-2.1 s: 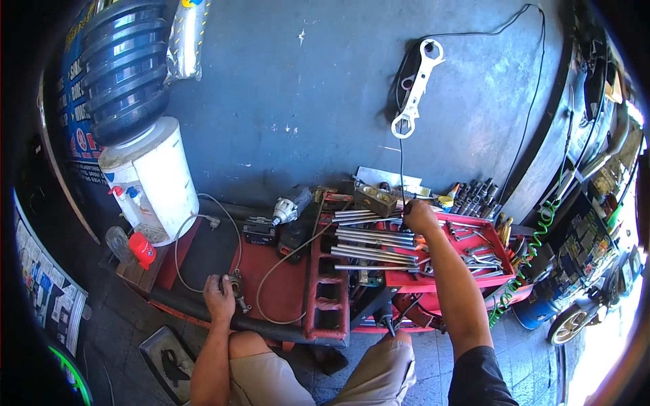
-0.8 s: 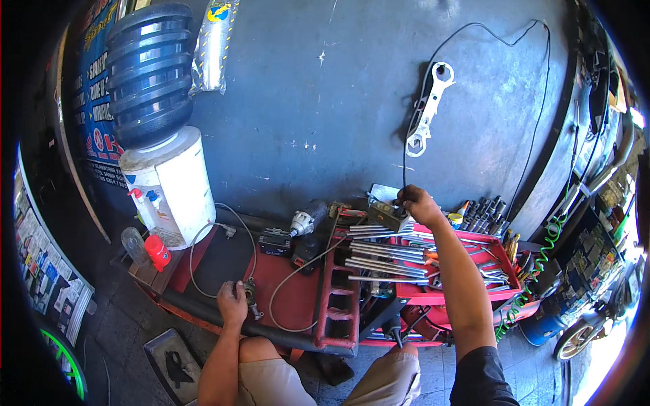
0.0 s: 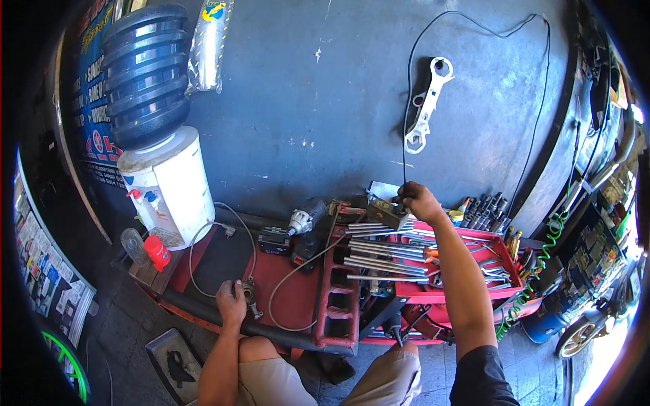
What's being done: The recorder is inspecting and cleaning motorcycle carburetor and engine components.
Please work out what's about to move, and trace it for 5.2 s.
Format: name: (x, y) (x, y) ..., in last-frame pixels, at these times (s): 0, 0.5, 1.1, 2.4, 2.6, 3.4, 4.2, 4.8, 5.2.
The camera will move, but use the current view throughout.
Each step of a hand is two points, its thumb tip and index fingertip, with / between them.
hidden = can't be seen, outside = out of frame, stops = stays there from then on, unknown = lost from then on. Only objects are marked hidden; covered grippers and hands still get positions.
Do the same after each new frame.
black power cable: (462, 14) (470, 15) (465, 14) (475, 28) (472, 26) (466, 19) (477, 20) (489, 22) (527, 100)

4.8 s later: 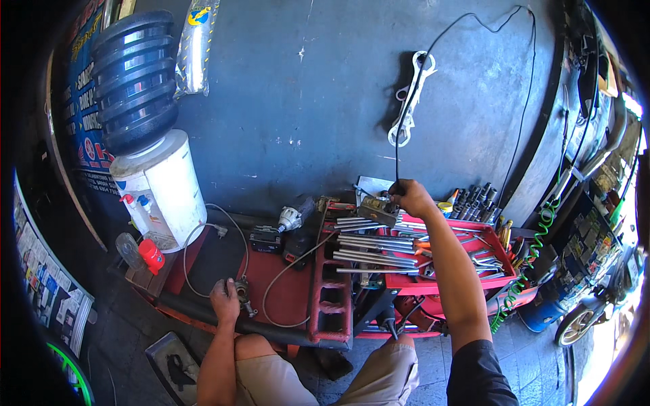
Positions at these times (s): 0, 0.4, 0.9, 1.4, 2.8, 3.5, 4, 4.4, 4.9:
olive power socket box: (379, 212) (378, 212) (377, 212) (376, 214) (377, 215) (360, 216) (361, 218) (340, 205) (292, 206)
black power cable: (471, 14) (511, 90) (556, 146) (561, 163) (548, 144) (441, 28) (437, 20) (425, 32) (418, 48)
left hand: (228, 280)/(228, 287) (228, 280)/(228, 287) (229, 280)/(227, 288) (353, 226)/(342, 201) (375, 222)/(373, 202) (365, 183)/(355, 182) (365, 183)/(357, 189) (334, 165)/(337, 179) (297, 168)/(292, 185)
right hand: (392, 199)/(392, 193) (396, 201)/(394, 194) (398, 202)/(397, 196) (397, 205)/(396, 198) (504, 155)/(514, 148) (352, 167)/(351, 155) (407, 198)/(407, 190) (422, 236)/(418, 229) (415, 265)/(409, 260)

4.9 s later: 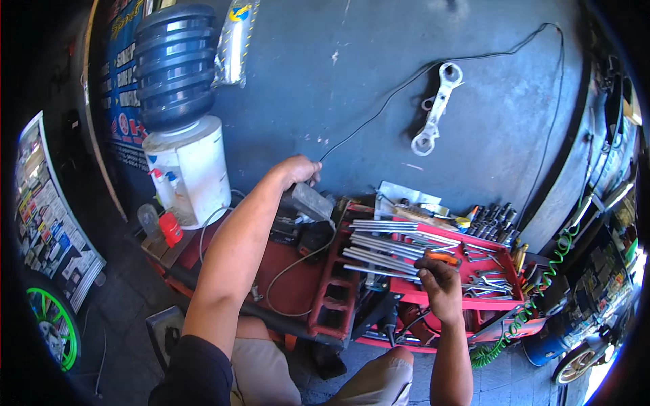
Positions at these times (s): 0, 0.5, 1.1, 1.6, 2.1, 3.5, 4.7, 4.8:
olive power socket box: (313, 201) (273, 181) (295, 183) (311, 187) (326, 191) hidden (323, 192) (323, 192)
black power cable: (447, 60) (418, 73) (423, 66) (450, 83) (444, 58) (475, 87) (483, 53) (483, 53)
left hand: (322, 165)/(315, 181) (284, 145)/(278, 147) (300, 149)/(293, 156) (319, 160)/(313, 167) (333, 168)/(324, 168) (427, 112)/(416, 80) (375, 91)/(358, 76) (363, 97)/(346, 82)
right hand: (421, 272)/(417, 267) (416, 287)/(411, 281) (413, 299)/(408, 294) (432, 328)/(427, 321) (426, 328)/(422, 320) (440, 342)/(436, 333) (440, 372)/(435, 369) (431, 367)/(426, 364)

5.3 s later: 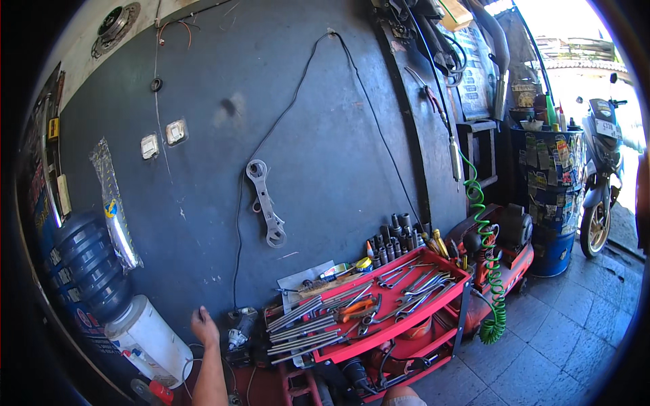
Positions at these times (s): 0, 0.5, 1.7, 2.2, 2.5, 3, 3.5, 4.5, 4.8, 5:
left hand: (201, 307)/(202, 309) (225, 378)/(231, 384) (253, 400)/(257, 403) (256, 399)/(255, 404) (258, 399)/(255, 403) (274, 400)/outside stops

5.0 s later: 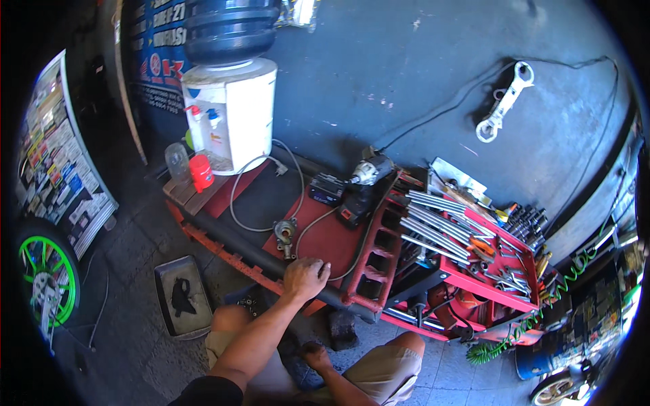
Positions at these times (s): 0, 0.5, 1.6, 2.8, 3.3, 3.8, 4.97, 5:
black plastic tray with bolts: (279, 323) (282, 324) (275, 312) (256, 314) stops
left hand: (327, 264)/(319, 269) (328, 264)/(319, 269) (333, 264)/(325, 266) (207, 223)/(216, 228) (197, 227)/(205, 232) (206, 224)/(214, 229) (389, 287)/(383, 272) (388, 287)/(383, 272)
right hand: (295, 352)/(300, 349) (299, 347)/(303, 344) (303, 353)/(303, 348) (344, 307)/(343, 305) (389, 271)/(382, 276) (380, 272)/(376, 276) (490, 234)/(488, 228) (487, 235)/(485, 229)

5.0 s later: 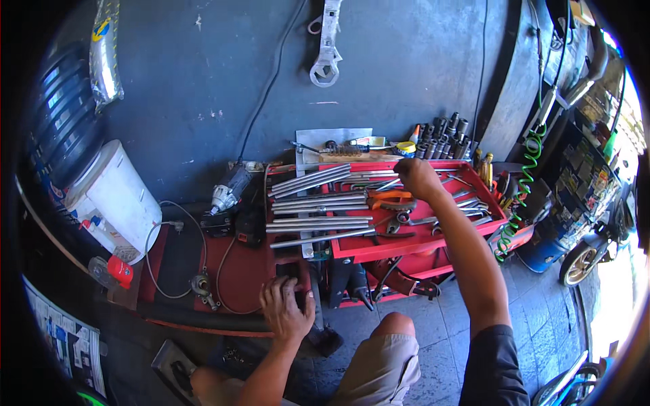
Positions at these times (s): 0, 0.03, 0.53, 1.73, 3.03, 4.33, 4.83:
orange-handled pliers: (391, 200) (391, 200) (391, 200) hidden (200, 381) (179, 383) hidden
black rag: (181, 374) (181, 374) (181, 374) (181, 374) (181, 374) (283, 356) (306, 365)
small metal T-wrench: (389, 185) (389, 185) (381, 181) hidden (196, 389) (169, 374) hidden
left hand: (310, 292)/(294, 280) (310, 292)/(295, 281) (308, 292)/(297, 286) (264, 284)/(279, 280) (189, 389)/(190, 384) (244, 372)/(241, 376) (287, 356)/(292, 358)
right hand: (401, 174)/(397, 169) (400, 176)/(395, 171) (397, 182)/(390, 174) (281, 299)/(288, 281) (278, 294)/(280, 275) (269, 346)/(263, 344) (297, 361)/(297, 361)

